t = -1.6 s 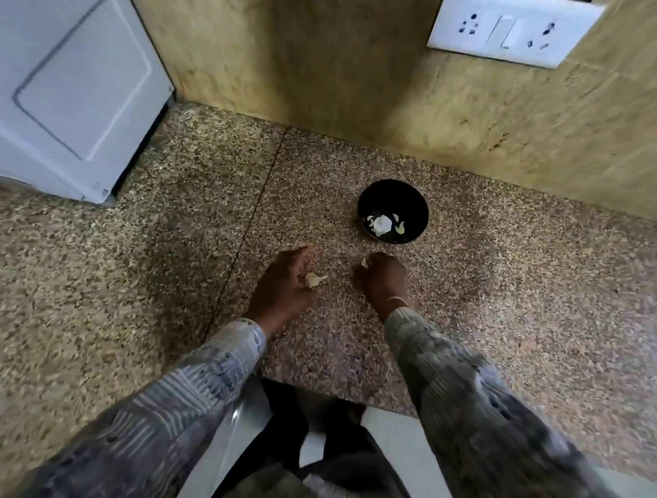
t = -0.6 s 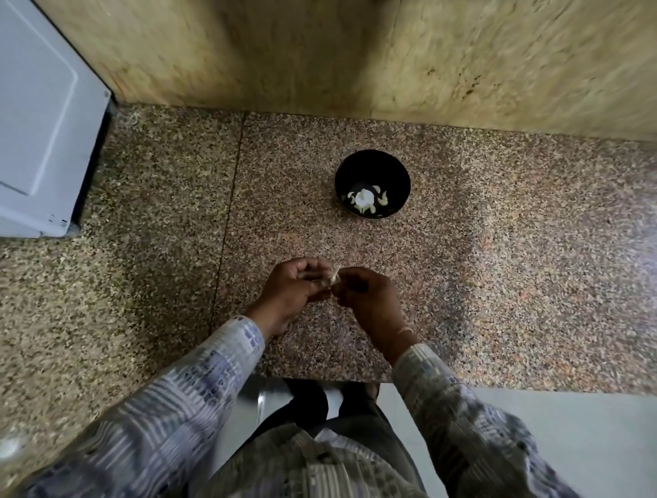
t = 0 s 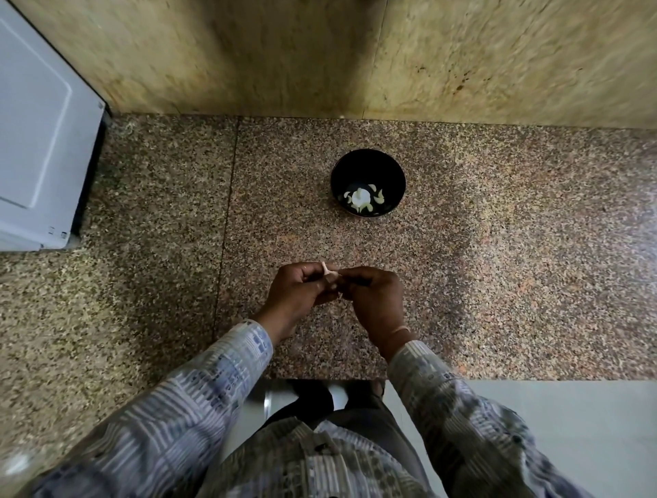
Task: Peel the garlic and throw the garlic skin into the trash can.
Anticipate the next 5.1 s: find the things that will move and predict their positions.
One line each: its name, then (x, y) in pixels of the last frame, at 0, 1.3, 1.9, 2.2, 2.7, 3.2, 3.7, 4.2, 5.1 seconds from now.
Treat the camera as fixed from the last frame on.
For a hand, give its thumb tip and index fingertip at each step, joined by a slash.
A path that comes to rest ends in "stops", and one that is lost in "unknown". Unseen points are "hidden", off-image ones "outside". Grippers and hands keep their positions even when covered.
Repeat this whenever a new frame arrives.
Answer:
partial garlic bulb with stem: (330, 275) (292, 288) stops
small garlic clove: hidden (348, 286) (351, 286) hidden hidden hidden hidden (368, 248) (435, 168)
left hand: (332, 277)/(336, 270) (343, 292)/(338, 294) (343, 291)/(342, 288) (343, 290)/(343, 289) (342, 296)/(345, 293) (343, 293)/(346, 291) (342, 293)/(348, 290) (357, 247)/(370, 246) (419, 182)/(447, 165)
right hand: (340, 283)/(340, 275) (353, 286)/(353, 289) (356, 287)/(359, 290) (358, 288)/(355, 293) (356, 285)/(361, 288) (356, 283)/(364, 284) (348, 277)/(361, 287) (376, 246)/(372, 241) (453, 164)/(450, 158)

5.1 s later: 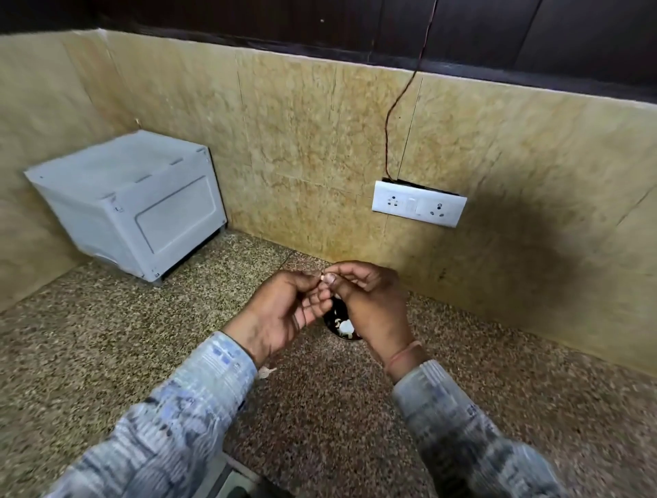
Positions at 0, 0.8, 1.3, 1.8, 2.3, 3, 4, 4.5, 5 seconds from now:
small garlic clove: (323, 277) (320, 293) (320, 312) (308, 359) (302, 383) (317, 370) (308, 380) (303, 385) (306, 378)
left hand: (320, 284)/(330, 278) (311, 299)/(314, 294) (313, 317)/(315, 315) (299, 366)/(303, 367) (302, 381)/(302, 383) (287, 391)/(288, 394) (269, 416)/(273, 417) (296, 387)/(297, 393) (300, 378)/(300, 380)
right hand: (331, 278)/(328, 273) (330, 295)/(327, 290) (322, 321)/(321, 314) (310, 363)/(308, 360) (307, 382)/(303, 381) (318, 378)/(317, 381) (319, 378)/(315, 379) (308, 386)/(303, 380) (312, 378)/(307, 376)

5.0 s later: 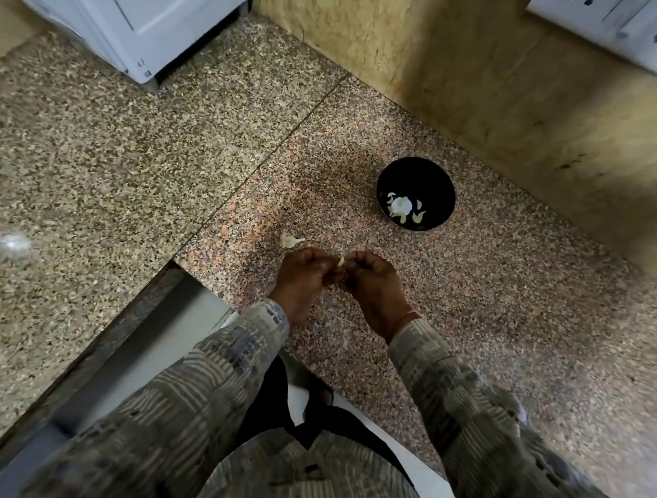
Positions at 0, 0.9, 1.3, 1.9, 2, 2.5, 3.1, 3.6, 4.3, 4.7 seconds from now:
bits of garlic skin: hidden hidden hidden (16, 465) outside outside outside hidden hidden hidden
left hand: (334, 262)/(334, 266) (323, 264)/(327, 261) (285, 283)/(290, 278) (22, 483)/(15, 482) outside outside outside outside outside outside
right hand: (349, 266)/(344, 263) (350, 279)/(348, 273) (321, 291)/(319, 287) (82, 429)/(69, 430) outside outside outside outside outside outside

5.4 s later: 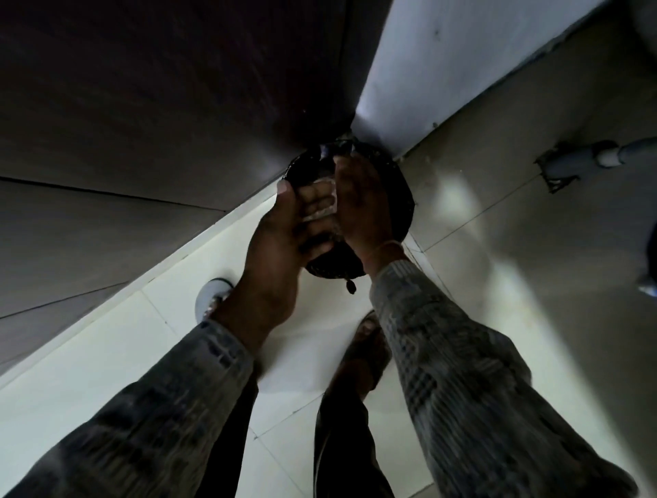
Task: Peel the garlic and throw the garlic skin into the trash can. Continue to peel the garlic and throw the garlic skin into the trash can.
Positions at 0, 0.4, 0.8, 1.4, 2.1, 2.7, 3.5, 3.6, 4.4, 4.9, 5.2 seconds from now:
left hand: (294, 187)/(330, 192) (324, 257)/(320, 193) unknown
right hand: (337, 175)/(335, 167) (330, 252)/(351, 196) unknown

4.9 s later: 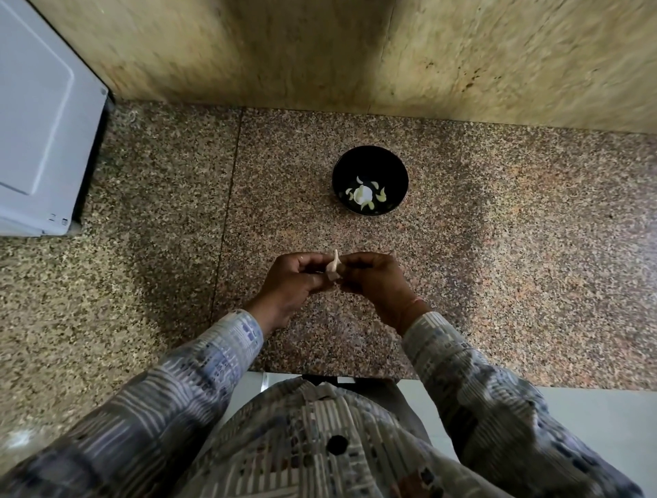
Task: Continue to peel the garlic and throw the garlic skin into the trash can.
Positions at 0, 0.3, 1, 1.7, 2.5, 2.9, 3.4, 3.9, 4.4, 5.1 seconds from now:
partial garlic bulb with stem: (334, 269) (332, 264) (326, 258) (333, 266) (328, 274) (301, 268) (291, 265) stops
left hand: (333, 275)/(333, 259) (331, 271)/(332, 255) (320, 256)/(322, 251) (331, 270)/(338, 259) (328, 274)/(330, 267) (302, 262)/(299, 262) (335, 276)/(347, 260) (339, 279)/(342, 282) stops
right hand: (340, 270)/(337, 265) (341, 268)/(336, 262) (335, 267)/(334, 257) (340, 273)/(341, 262) (348, 280)/(340, 274) (350, 280)/(344, 282) (357, 283)/(356, 278) (353, 277)/(352, 280) (341, 271)/(352, 279) (349, 273)/(355, 275)

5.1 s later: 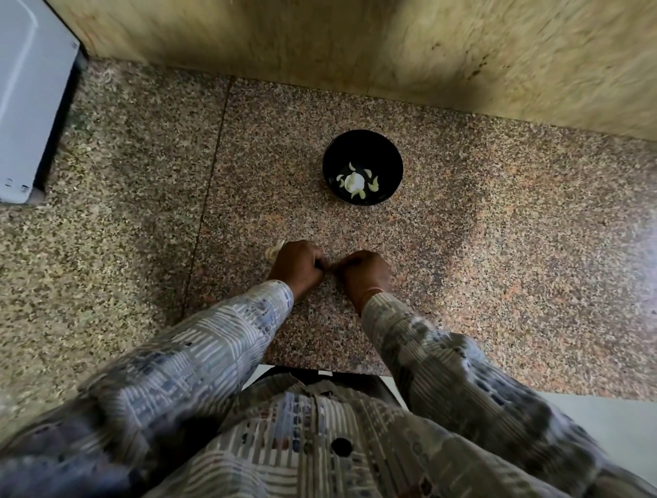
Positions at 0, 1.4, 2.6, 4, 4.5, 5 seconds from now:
small garlic clove: (331, 268) (384, 262) (356, 254) hidden hidden hidden
left hand: (321, 272)/(326, 269) (374, 270)/(390, 270) (340, 302)/(348, 254) (254, 257)/(248, 235) (175, 456)/(141, 439) outside
right hand: (334, 264)/(340, 267) (390, 269)/(386, 260) (357, 264)/(351, 254) (328, 238)/(324, 230) (268, 349)/(255, 338) outside

